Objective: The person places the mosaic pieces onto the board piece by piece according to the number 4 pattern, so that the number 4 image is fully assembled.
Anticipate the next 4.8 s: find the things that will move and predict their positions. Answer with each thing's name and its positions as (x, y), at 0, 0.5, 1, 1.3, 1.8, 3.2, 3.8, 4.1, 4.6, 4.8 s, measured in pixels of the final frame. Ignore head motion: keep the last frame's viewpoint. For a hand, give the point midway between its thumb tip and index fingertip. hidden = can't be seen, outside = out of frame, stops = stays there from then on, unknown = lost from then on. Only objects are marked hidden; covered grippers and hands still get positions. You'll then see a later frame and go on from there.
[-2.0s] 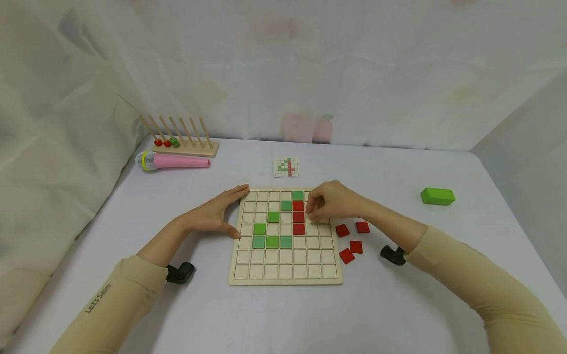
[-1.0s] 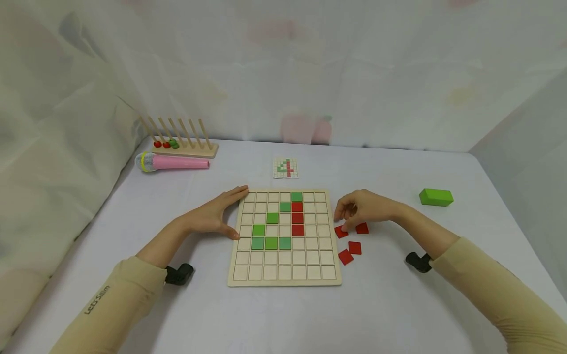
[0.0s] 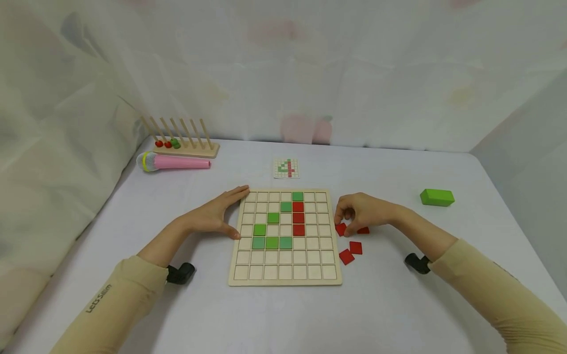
red square mosaic tile: (340, 229) (341, 221) (329, 215) (319, 219) (305, 227) (299, 243) stops
right hand: (336, 230) (338, 220) (323, 216) (313, 219) (298, 225) (293, 240) (312, 231) (329, 230) (350, 240) (351, 244)

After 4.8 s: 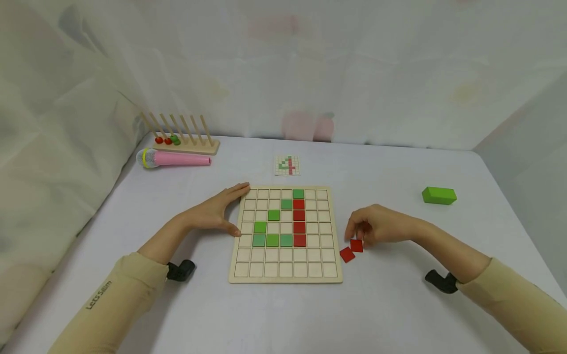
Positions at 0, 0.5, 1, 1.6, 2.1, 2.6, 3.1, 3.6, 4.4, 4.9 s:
red square mosaic tile: (356, 246) (357, 247) (356, 244) (338, 236) (317, 237) (302, 249) (301, 254) stops
right hand: (352, 242) (352, 247) (352, 247) (332, 238) (310, 238) (295, 247) (293, 252) (293, 254) (303, 243) (330, 240)

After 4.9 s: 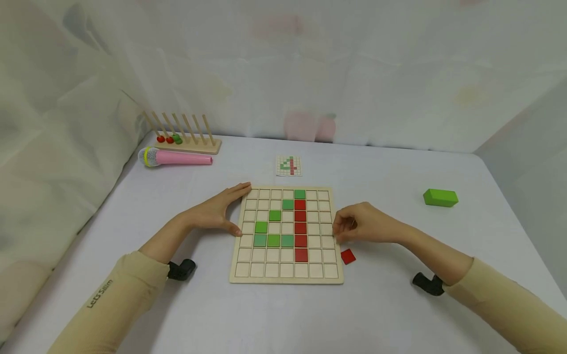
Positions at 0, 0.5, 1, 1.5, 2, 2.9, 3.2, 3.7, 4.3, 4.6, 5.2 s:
red square mosaic tile: (348, 257) (348, 257) (347, 256) (347, 256) (348, 245) (309, 256) (303, 264) (301, 270) stops
right hand: (331, 240) (343, 252) (343, 258) (344, 259) (344, 247) (302, 255) (296, 261) (297, 266) (293, 270) (293, 267) (320, 219)

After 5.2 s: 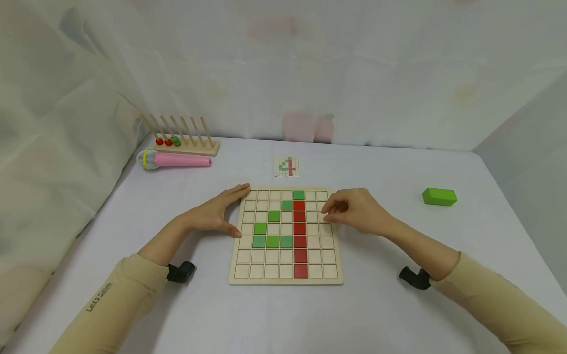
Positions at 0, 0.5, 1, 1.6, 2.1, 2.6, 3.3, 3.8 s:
red square mosaic tile: (365, 225) (365, 225) (365, 225) (365, 226) (364, 225) (356, 220) (328, 223) hidden
right hand: (319, 219) (342, 210) (361, 222) (359, 227) (360, 227) (352, 221) (322, 224) unknown

